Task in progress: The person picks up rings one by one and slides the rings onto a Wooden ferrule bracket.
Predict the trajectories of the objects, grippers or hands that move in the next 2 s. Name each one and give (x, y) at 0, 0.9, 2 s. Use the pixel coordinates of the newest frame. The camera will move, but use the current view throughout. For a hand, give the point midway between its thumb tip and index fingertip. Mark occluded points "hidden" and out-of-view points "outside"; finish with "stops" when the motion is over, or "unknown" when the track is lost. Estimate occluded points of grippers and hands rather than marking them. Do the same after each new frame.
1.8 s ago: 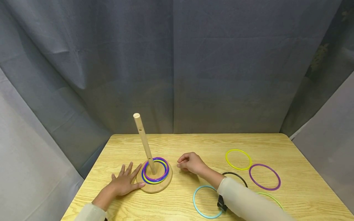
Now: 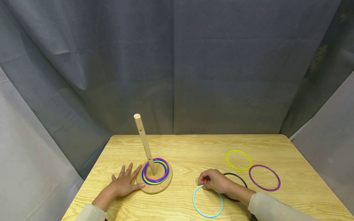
light blue plastic ring: (208, 201) (196, 191) (163, 145)
right hand: (205, 184) (200, 176) (173, 132)

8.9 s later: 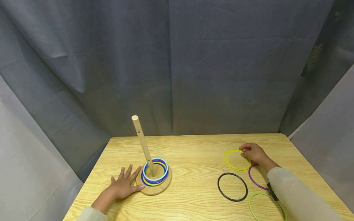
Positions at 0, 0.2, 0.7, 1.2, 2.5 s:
yellow plastic ring: (238, 160) (238, 160) (237, 160) (231, 154) (181, 135)
right hand: (244, 151) (244, 151) (245, 151) (241, 147) (192, 127)

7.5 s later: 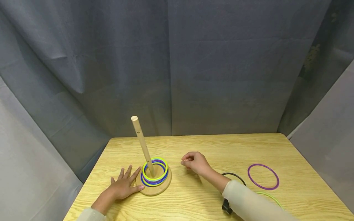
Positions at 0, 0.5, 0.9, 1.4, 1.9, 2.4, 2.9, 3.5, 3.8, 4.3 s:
black plastic ring: (232, 187) (232, 187) (232, 187) (232, 187) (232, 186) (231, 186) (227, 184) (208, 173) (195, 167) (176, 154)
right hand: (187, 160) (206, 163) (219, 166) (228, 170) (230, 171) (231, 172) (230, 171) (214, 161) (204, 155) (185, 143)

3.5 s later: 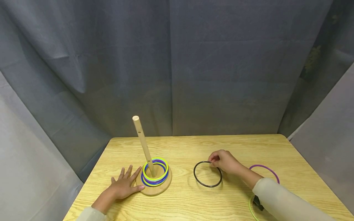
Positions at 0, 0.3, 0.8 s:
black plastic ring: (208, 174) (196, 167) (177, 154)
right hand: (214, 162) (204, 156) (186, 143)

